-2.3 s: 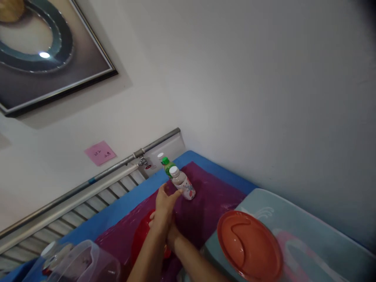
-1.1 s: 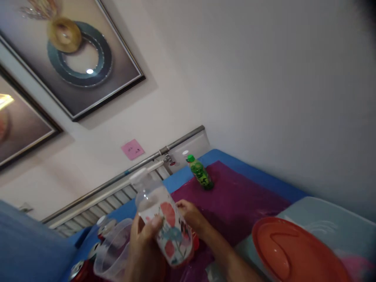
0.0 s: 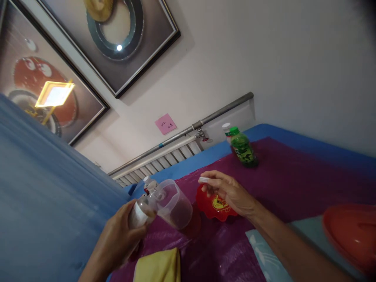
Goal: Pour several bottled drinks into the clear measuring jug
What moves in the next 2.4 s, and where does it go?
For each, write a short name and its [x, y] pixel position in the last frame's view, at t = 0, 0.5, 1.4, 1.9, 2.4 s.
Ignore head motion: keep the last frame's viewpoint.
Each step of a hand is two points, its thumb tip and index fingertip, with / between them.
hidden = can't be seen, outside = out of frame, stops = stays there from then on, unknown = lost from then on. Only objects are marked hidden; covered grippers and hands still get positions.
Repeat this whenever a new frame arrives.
clear bottle with white fruit-print label: [140, 215] [132, 202] [149, 212] [198, 235] [196, 244]
white cap of fruit-print bottle: [204, 180] [206, 179] [205, 181] [198, 191] [197, 202]
left hand: [144, 220]/[140, 202] [143, 201]/[149, 190] [158, 216]/[146, 197] [203, 230]/[195, 210] [203, 242]/[197, 216]
right hand: [207, 179]/[201, 177] [207, 178]/[203, 176] [203, 182]/[201, 178] [200, 195]/[193, 187] [200, 206]/[192, 195]

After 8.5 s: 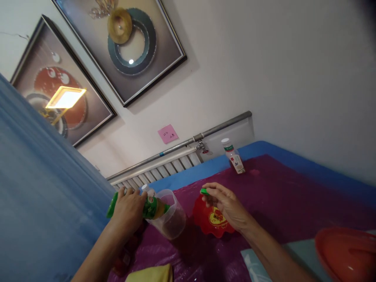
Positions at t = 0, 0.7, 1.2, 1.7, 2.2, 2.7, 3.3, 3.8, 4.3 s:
green plastic bottle: [139, 207] [141, 205] [141, 202] [137, 204] [155, 233] [197, 243] [199, 259] [194, 264] [133, 235]
green bottle cap: [204, 191] [203, 193] [204, 193] [205, 193] [205, 193] [204, 193] [195, 211] [183, 218] [115, 216]
left hand: [141, 207]/[145, 199] [140, 207]/[146, 196] [142, 199]/[147, 191] [136, 201]/[143, 193] [162, 233]/[155, 216] [204, 250]/[198, 229] [204, 275]/[198, 237] outside/[191, 244] [136, 233]/[131, 230]
right hand: [206, 189]/[204, 188] [205, 190]/[203, 189] [206, 190]/[204, 189] [205, 191]/[203, 189] [204, 191]/[203, 190] [201, 195]/[199, 193] [196, 210]/[194, 206] [202, 200]/[194, 195] [201, 196]/[198, 193]

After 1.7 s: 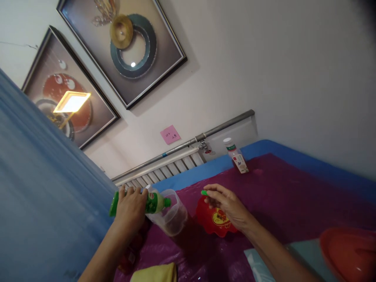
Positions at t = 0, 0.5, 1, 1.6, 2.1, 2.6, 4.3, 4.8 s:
green plastic bottle: [141, 204] [158, 232] [199, 242] [201, 257] [197, 263] [138, 234] hidden hidden
green bottle cap: [204, 193] [204, 193] [202, 194] [194, 209] [185, 216] [121, 215] hidden hidden
left hand: [140, 200]/[146, 193] [165, 231]/[158, 215] [206, 249]/[200, 228] [206, 272]/[201, 236] [198, 280]/[193, 242] [141, 232]/[135, 229] unknown
right hand: [206, 190]/[205, 189] [205, 190]/[204, 190] [202, 194]/[200, 193] [197, 209]/[195, 206] [202, 199]/[195, 194] [202, 196]/[200, 193] unknown

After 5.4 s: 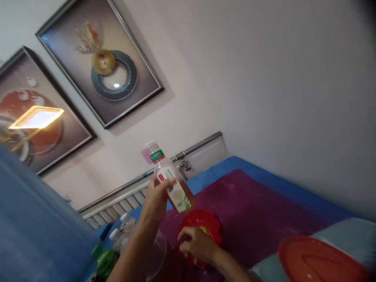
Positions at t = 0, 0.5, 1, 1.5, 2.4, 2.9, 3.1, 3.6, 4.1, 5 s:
clear tea bottle with green neck band: [172, 183] outside outside [88, 275] [108, 244] [105, 260] outside outside outside outside
white cap of tea bottle: [151, 146] [163, 237] [173, 224] [174, 223] [176, 224] [176, 221] [175, 220] [171, 231] [168, 242] outside
left hand: [174, 178]/[168, 173] outside/[165, 272] outside/[124, 272] [95, 274]/[106, 242] [115, 250]/[127, 223] [115, 257]/[108, 233] outside/[138, 254] outside/[163, 258] outside/[166, 264] outside
right hand: [179, 248]/[176, 243] [169, 233]/[163, 223] [173, 222]/[171, 219] [174, 222]/[173, 219] [174, 224]/[173, 218] [174, 221]/[174, 218] [175, 219]/[173, 217] [171, 230]/[168, 226] [170, 242]/[163, 230] [174, 229]/[171, 223]

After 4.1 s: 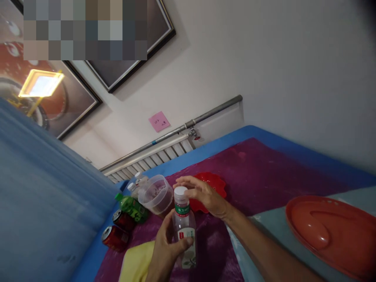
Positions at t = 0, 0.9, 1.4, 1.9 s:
clear tea bottle with green neck band: [185, 233] [121, 231] stops
white cap of tea bottle: [181, 193] [106, 218] stops
left hand: [190, 235]/[178, 207] [124, 225]/[119, 223] unknown
right hand: [184, 191]/[178, 183] [187, 184]/[183, 179] [185, 188]/[182, 183] [195, 175]/[193, 171]

